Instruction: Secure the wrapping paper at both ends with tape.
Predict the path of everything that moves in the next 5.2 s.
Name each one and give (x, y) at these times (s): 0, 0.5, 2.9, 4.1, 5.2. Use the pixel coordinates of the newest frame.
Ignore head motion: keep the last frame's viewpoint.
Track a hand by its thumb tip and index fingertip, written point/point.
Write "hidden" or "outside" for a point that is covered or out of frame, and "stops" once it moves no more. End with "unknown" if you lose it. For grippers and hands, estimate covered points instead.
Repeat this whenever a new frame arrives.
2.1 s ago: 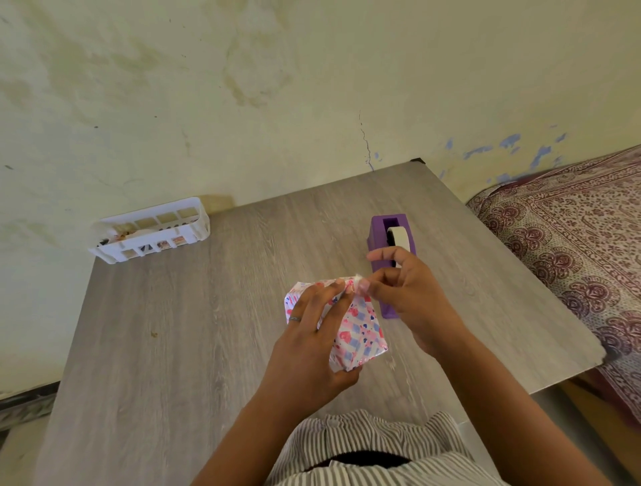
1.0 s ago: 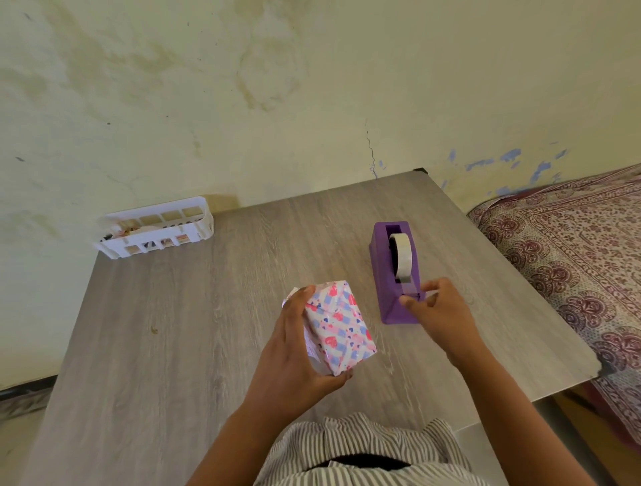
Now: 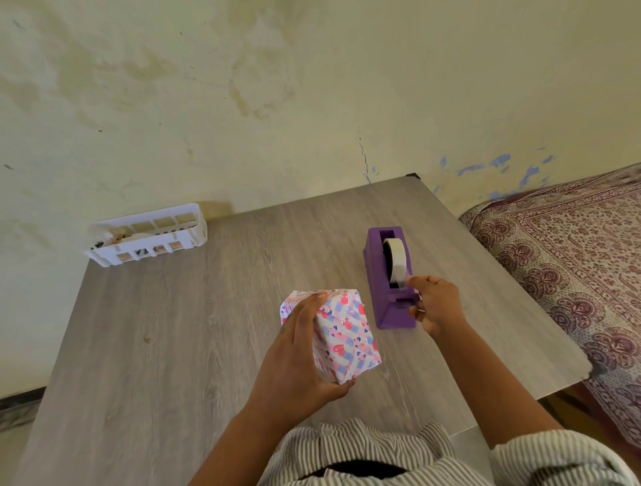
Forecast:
box wrapped in heart-patterned paper: (339, 333) (333, 327) (328, 328) (323, 331) (298, 307)
left hand: (366, 374)/(326, 296) (359, 363)/(314, 295) (336, 332)/(313, 288) (358, 375)/(310, 293) (293, 330)/(287, 304)
right hand: (405, 281)/(407, 284) (409, 297)/(410, 303) (326, 308)/(356, 283) (312, 352)/(338, 293) (319, 331)/(337, 282)

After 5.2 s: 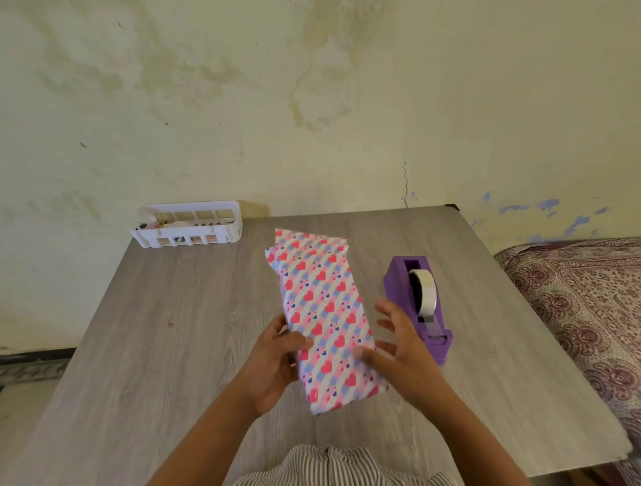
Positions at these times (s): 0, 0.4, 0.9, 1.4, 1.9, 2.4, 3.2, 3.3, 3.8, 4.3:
box wrapped in heart-patterned paper: (324, 321) (329, 333) (338, 344) (339, 341) (343, 343) (355, 344) (344, 339) stops
left hand: (317, 344)/(311, 315) (323, 355)/(306, 312) (323, 334)/(312, 309) (324, 333)/(312, 313) (309, 307)/(324, 306) (335, 321)/(338, 291) (351, 402)/(336, 332) (350, 398)/(336, 331) (354, 391)/(340, 327) (363, 394)/(332, 325)
right hand: (343, 350)/(366, 303) (343, 362)/(345, 312) (351, 336)/(354, 313) (383, 310)/(389, 323) (345, 341)/(350, 311) (347, 335)/(351, 319) (358, 315)/(361, 312) (358, 318)/(362, 317) (360, 292)/(369, 306) (362, 286)/(374, 297)

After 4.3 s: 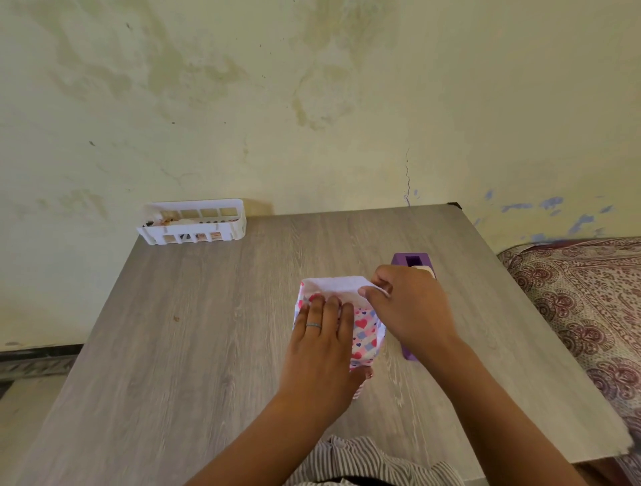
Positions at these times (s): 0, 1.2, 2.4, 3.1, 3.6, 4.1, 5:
strip of clear tape: hidden hidden (414, 319) (411, 326) (430, 321) (379, 283) (343, 300)
left hand: (364, 386)/(334, 319) (341, 389)/(332, 309) (343, 381)/(332, 310) (340, 381)/(331, 311) (334, 384)/(327, 316) (338, 382)/(332, 323) (343, 391)/(334, 338)
right hand: (362, 279)/(374, 290) (435, 310)/(450, 315) (409, 322)/(408, 327) (401, 330)/(403, 335) (432, 324)/(427, 322) (389, 281)/(384, 281) (346, 291)/(350, 293)

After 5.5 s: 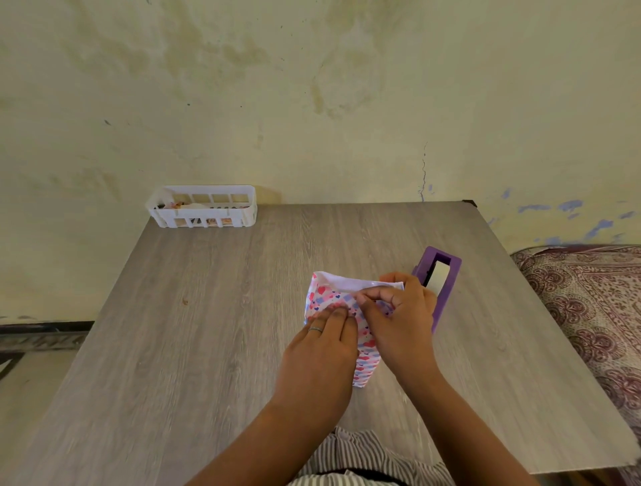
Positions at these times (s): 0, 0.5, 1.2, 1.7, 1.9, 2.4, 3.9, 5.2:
box wrapped in heart-patterned paper: (353, 327) (353, 324) (358, 326) (349, 332) (350, 331) (349, 334) (340, 332) (340, 336)
left hand: (348, 380)/(346, 332) (351, 371)/(352, 331) (368, 359)/(362, 298) (361, 338)/(326, 251) (358, 326)/(305, 245) (339, 296)/(301, 262) (342, 269)/(347, 265) (345, 279)/(344, 273)
right hand: (357, 292)/(359, 291) (361, 312)/(368, 301) (375, 273)/(366, 282) (369, 282)/(355, 279) (360, 290)/(372, 254) (368, 291)/(381, 264) (336, 374)/(338, 315) (340, 370)/(337, 319)

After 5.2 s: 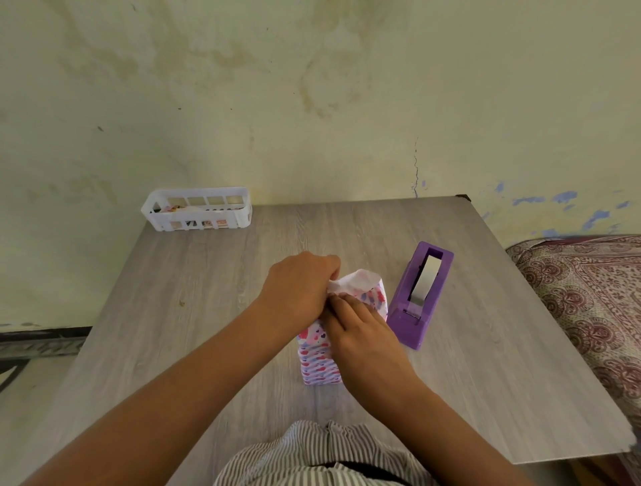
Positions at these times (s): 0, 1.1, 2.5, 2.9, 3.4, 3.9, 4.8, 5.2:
box wrapped in heart-patterned paper: (330, 331) (330, 331) (335, 321) (342, 322) (345, 319) (344, 328) (335, 323) (332, 320)
left hand: (334, 275)/(333, 269) (336, 270)/(327, 277) (337, 270)/(336, 273) (350, 300)/(337, 287) (350, 333)/(360, 266) (349, 326)/(347, 277) (331, 316)/(332, 289) (291, 308)/(297, 308)
right hand: (331, 364)/(327, 315) (331, 368)/(328, 315) (347, 380)/(340, 337) (335, 365)/(334, 332) (342, 330)/(349, 305) (359, 317)/(353, 291) (352, 331)/(349, 313) (353, 332)/(350, 312)

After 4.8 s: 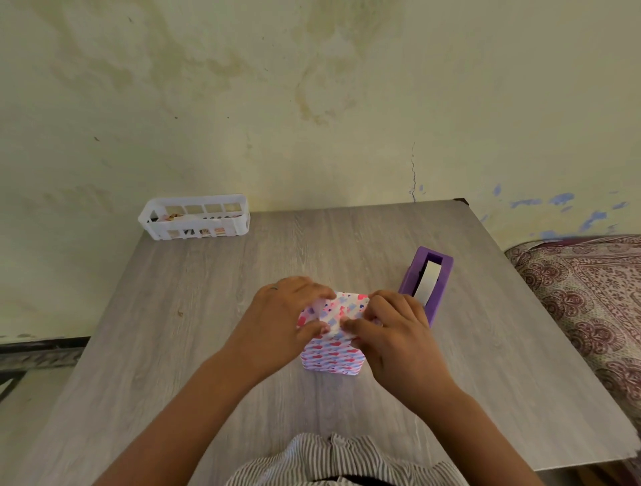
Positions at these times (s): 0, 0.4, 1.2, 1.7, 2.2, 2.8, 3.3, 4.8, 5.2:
box wrapped in heart-patterned paper: (335, 333) (333, 329) (339, 329) (346, 330) (346, 327) (345, 324) stops
purple tape dispenser: (426, 289) (426, 289) (426, 289) (426, 289) (426, 289) (409, 289) (412, 295) stops
strip of clear tape: hidden hidden hidden hidden hidden (422, 318) (428, 336) hidden hidden
left hand: (332, 326)/(332, 298) (291, 318)/(297, 319) (333, 339)/(332, 327) (328, 356)/(342, 325) (327, 359)/(345, 322) (328, 354)/(343, 322) (328, 341)/(342, 321) (339, 355)/(339, 312) (332, 346)/(342, 323)
right hand: (353, 340)/(350, 322) (355, 342)/(351, 321) (357, 327)/(358, 321) (428, 316)/(435, 314) (413, 313)/(419, 318) (419, 331)/(420, 325) (425, 341)/(415, 348) (337, 314)/(397, 280) (338, 331)/(351, 326)

